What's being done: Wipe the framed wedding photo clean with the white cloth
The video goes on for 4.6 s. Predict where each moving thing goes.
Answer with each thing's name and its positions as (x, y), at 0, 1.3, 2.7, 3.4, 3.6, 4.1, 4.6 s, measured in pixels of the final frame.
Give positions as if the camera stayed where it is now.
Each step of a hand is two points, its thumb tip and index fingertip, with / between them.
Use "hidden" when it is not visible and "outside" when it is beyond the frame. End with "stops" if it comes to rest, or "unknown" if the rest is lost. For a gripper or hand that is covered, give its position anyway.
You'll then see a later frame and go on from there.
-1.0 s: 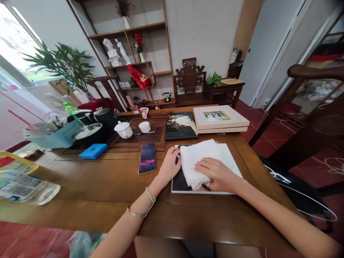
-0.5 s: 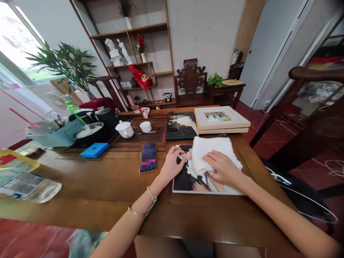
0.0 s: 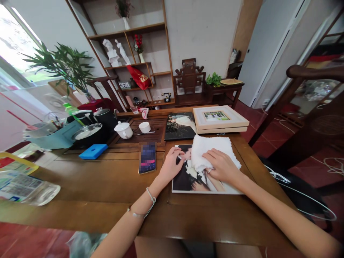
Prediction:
white cloth: (213, 153) (214, 152) (205, 157) (204, 166) (214, 155) (210, 164) (218, 156)
right hand: (207, 165)/(203, 161) (209, 166)/(203, 161) (210, 172)/(198, 167) (209, 182)/(202, 178) (211, 169)/(205, 165) (209, 180)/(203, 176) (211, 169)/(206, 166)

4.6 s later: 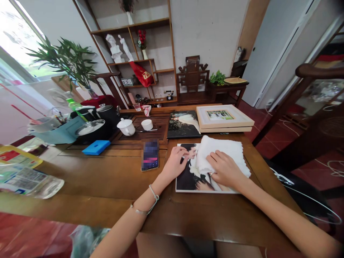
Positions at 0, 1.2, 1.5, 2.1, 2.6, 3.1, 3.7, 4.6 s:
white cloth: (221, 156) (218, 154) (212, 158) (211, 158) (218, 154) stops
right hand: (215, 168)/(210, 166) (216, 168)/(207, 164) (215, 174)/(204, 169) (214, 173)/(203, 168) (215, 167)/(206, 161) stops

